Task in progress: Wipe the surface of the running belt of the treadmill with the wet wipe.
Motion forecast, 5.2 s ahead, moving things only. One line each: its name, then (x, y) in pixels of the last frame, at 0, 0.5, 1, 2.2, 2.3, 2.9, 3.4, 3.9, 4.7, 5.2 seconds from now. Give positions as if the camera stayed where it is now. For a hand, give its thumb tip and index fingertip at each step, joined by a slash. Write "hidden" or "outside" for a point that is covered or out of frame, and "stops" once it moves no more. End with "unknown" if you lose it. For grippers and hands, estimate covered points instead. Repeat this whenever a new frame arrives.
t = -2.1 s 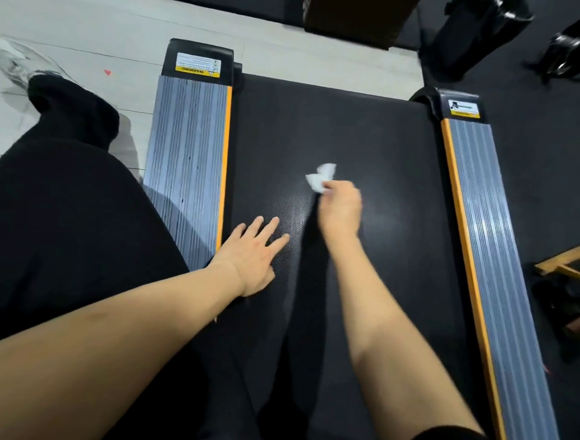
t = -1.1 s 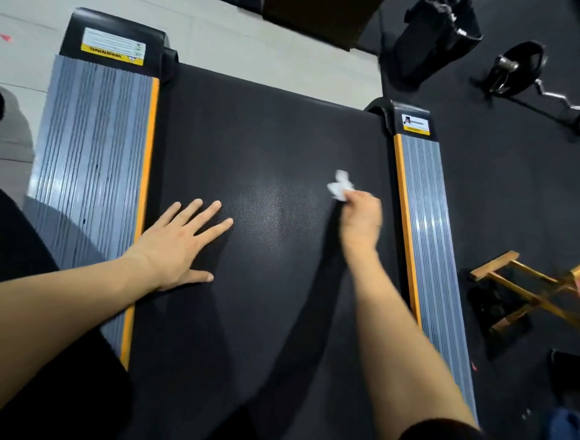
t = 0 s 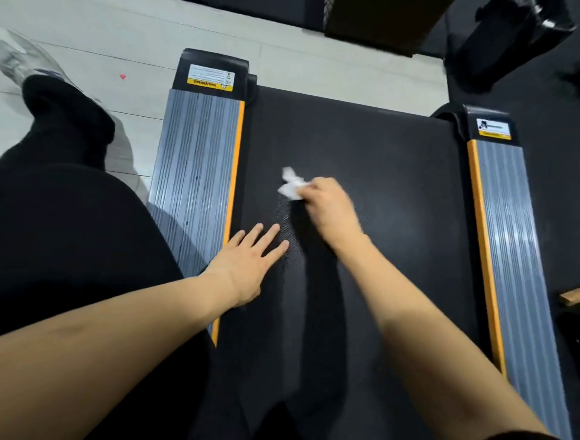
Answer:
white wet wipe: (293, 185) (254, 180) (345, 174) (330, 148) (299, 153) (354, 141) (388, 151) (328, 133) (428, 148) (356, 117)
left hand: (258, 279)/(287, 236) (264, 277)/(286, 235) (316, 249)/(328, 202) (311, 256)/(325, 204) (310, 255)/(324, 204) (300, 254)/(319, 208) (269, 265)/(293, 216) (272, 253)/(295, 216) (301, 194)/(331, 158) (299, 195)/(328, 161)
right hand: (317, 199)/(306, 197) (278, 198)/(268, 196) (356, 187)/(352, 181) (341, 164)/(335, 164) (312, 172)/(301, 169) (360, 162)/(353, 156) (402, 169)/(395, 160) (343, 154)/(337, 151) (431, 165)/(432, 157) (359, 130)/(350, 126)

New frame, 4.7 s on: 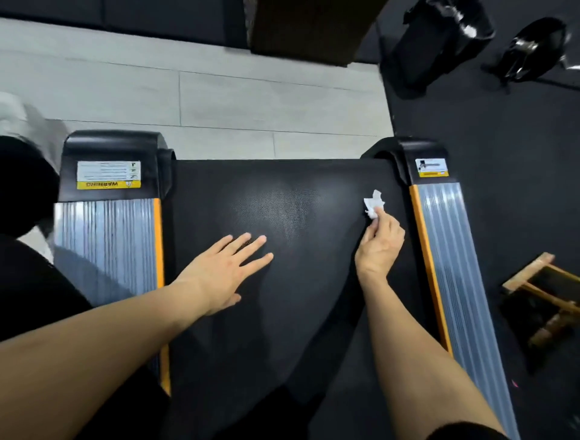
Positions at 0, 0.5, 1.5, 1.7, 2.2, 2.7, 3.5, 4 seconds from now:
white wet wipe: (373, 204) (294, 189) (293, 184) (322, 173) (226, 175) (177, 178) (293, 192) (281, 211)
left hand: (247, 289)/(273, 246) (245, 291)/(271, 249) (243, 293)/(265, 238) (243, 292)/(265, 237) (232, 287)/(260, 240) (197, 310)/(222, 269) (192, 335)/(225, 291) (187, 349)/(223, 304)
right hand: (379, 223)/(378, 213) (300, 204)/(289, 198) (298, 198)/(291, 195) (335, 189)/(323, 184) (248, 193)/(233, 182) (187, 199)/(173, 190) (310, 214)/(298, 203) (301, 237)/(290, 231)

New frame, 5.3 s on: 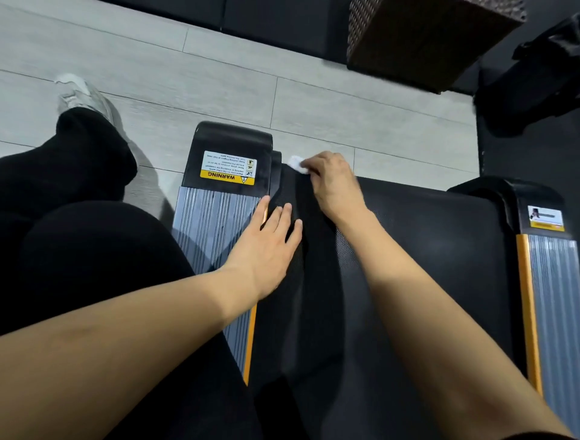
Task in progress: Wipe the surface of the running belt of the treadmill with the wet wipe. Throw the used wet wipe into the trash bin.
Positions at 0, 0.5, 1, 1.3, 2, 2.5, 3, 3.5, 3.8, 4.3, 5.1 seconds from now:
white wet wipe: (298, 164) (305, 168) (319, 171) (425, 187) (367, 180) (436, 194) (421, 214) (466, 262) (333, 265) (304, 219) outside
left hand: (288, 255)/(301, 211) (289, 261)/(301, 215) (312, 235)/(320, 196) (315, 249)/(334, 209) (338, 291)/(353, 228) (340, 291)/(352, 227) (340, 293)/(354, 228) (322, 296)/(335, 245) (299, 299)/(311, 252) (254, 268)/(250, 226) outside
right hand: (321, 173)/(309, 167) (330, 183)/(316, 174) (333, 186)/(322, 177) (438, 203)/(426, 191) (385, 194)/(371, 183) (442, 216)/(432, 205) (427, 239)/(415, 228) (464, 285)/(456, 270) (339, 293)/(334, 276) (317, 241)/(316, 222) outside

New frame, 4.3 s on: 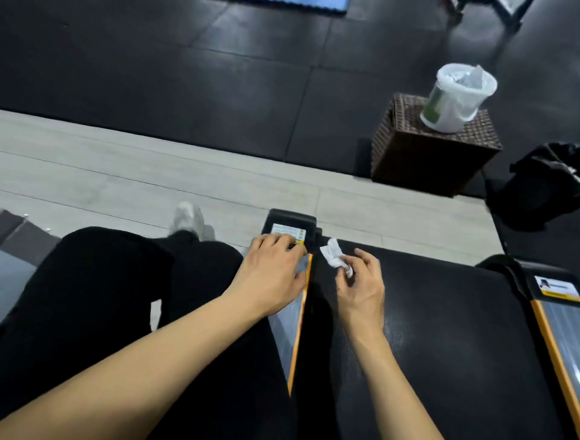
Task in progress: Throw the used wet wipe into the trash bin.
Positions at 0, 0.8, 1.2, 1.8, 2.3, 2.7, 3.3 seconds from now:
white wet wipe: (335, 256) (207, 76) outside outside outside outside outside
left hand: (305, 267)/(304, 250) (159, 79)/(166, 71) outside outside outside outside outside
right hand: (343, 270)/(343, 259) (217, 90)/(214, 77) outside outside outside outside outside

